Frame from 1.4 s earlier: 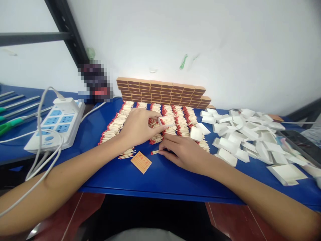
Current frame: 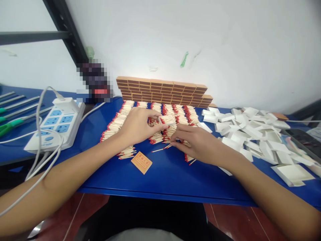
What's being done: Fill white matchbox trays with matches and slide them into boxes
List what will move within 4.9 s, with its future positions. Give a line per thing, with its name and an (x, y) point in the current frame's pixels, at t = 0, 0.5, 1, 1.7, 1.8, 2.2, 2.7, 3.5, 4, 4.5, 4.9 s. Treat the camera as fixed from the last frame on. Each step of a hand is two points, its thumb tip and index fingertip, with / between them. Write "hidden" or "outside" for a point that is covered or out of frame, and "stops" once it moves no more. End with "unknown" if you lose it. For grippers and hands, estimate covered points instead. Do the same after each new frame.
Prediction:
white matchbox tray with matches: (167, 121) (167, 122) (168, 121) (167, 122) (167, 122) (173, 133) (169, 123) (168, 122) (173, 128) (174, 130) (169, 121)
red-tipped match: (168, 147) (169, 148) (169, 150) (167, 151) (168, 150) (173, 129) hidden hidden hidden hidden hidden
left hand: (168, 125)/(163, 121) (168, 126)/(162, 123) (169, 126)/(161, 125) (168, 126)/(160, 124) (167, 128)/(161, 122) (174, 142)/(170, 132) (168, 128)/(164, 121) (167, 128)/(164, 120) (175, 136)/(169, 127) (173, 140)/(173, 130) (170, 127)/(163, 119)
right hand: (173, 141)/(172, 143) (174, 144)/(175, 147) (176, 147)/(178, 151) (172, 148)/(174, 152) (172, 145)/(175, 149) (178, 130)/(179, 131) (165, 147)/(164, 146) (175, 144)/(176, 147) (175, 131)/(177, 125) (176, 129)/(177, 127) (139, 178)/(150, 151)

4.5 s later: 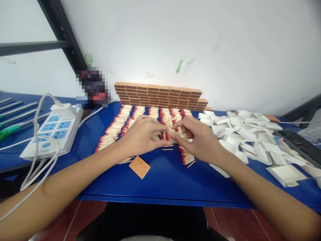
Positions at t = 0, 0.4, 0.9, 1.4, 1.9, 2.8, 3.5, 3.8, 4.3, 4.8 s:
white matchbox tray with matches: (171, 135) (166, 126) (162, 122) (164, 122) (165, 127) hidden hidden hidden hidden hidden
orange matchbox sleeve: (139, 167) (139, 167) (178, 125) (180, 123) (178, 126) (212, 99) (209, 106) stops
left hand: (171, 144)/(170, 134) (167, 131)/(161, 124) (162, 127)/(157, 120) (166, 128)/(160, 121) (167, 134)/(163, 123) (167, 132)/(165, 124) (164, 129)/(164, 126) (164, 129)/(163, 125) stops
right hand: (173, 134)/(174, 132) (138, 184)/(148, 156) (181, 134)/(182, 127) (183, 130)/(182, 124) (182, 132)/(179, 124) (214, 103)/(214, 100) (210, 108)/(212, 108) (211, 105)/(215, 108) (197, 101)/(205, 104) (205, 94)/(211, 101)

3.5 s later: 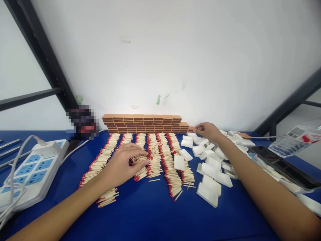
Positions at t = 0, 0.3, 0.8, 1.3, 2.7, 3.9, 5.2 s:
orange matchbox sleeve: (184, 125) (184, 125) (184, 125) (186, 123) (147, 199) stops
white matchbox tray: (179, 163) (179, 163) (179, 163) (179, 163) (178, 160) (163, 173) (167, 213)
white matchbox tray: (208, 195) (208, 195) (208, 195) (208, 195) (208, 195) (207, 189) (218, 188)
left hand: (149, 160)/(149, 156) (149, 160)/(149, 156) (147, 159)/(148, 155) (147, 159)/(148, 155) (156, 185)/(152, 179) (160, 180)/(159, 169) (157, 223)/(160, 200)
right hand: (194, 130)/(195, 130) (194, 128)/(197, 130) (180, 126)/(189, 128) (186, 120)/(192, 125) (181, 154)/(184, 157) (204, 195)/(207, 192) (186, 200)/(188, 201)

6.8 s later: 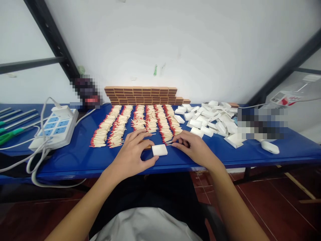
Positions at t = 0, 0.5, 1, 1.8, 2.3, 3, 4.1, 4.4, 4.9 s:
red-tipped match: (170, 145) (169, 144) (162, 148) hidden hidden hidden hidden hidden hidden
right hand: (174, 144)/(174, 144) (173, 143)/(176, 146) (166, 145)/(167, 148) (173, 141)/(171, 143) (173, 141)/(172, 143) (173, 141)/(174, 144) stops

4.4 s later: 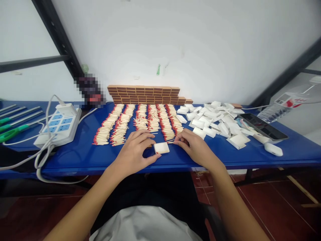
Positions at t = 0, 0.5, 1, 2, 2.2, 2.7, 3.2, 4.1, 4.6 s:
right hand: (175, 140)/(177, 143) (176, 141)/(177, 143) (187, 143)/(185, 145) (173, 143)/(174, 145) (173, 142)/(174, 144) (172, 142)/(172, 141) (175, 141)/(176, 144) (176, 138)/(174, 138) (175, 140)/(174, 143)

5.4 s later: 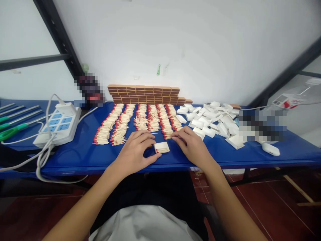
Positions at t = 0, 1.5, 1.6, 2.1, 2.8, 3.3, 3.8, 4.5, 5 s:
right hand: (174, 137)/(170, 138) (175, 138)/(172, 138) (175, 139)/(171, 139) (175, 140)/(173, 141) (175, 139)/(175, 141) (176, 138)/(173, 137) (175, 139)/(170, 137) (174, 139)/(175, 142) (168, 139)/(166, 139)

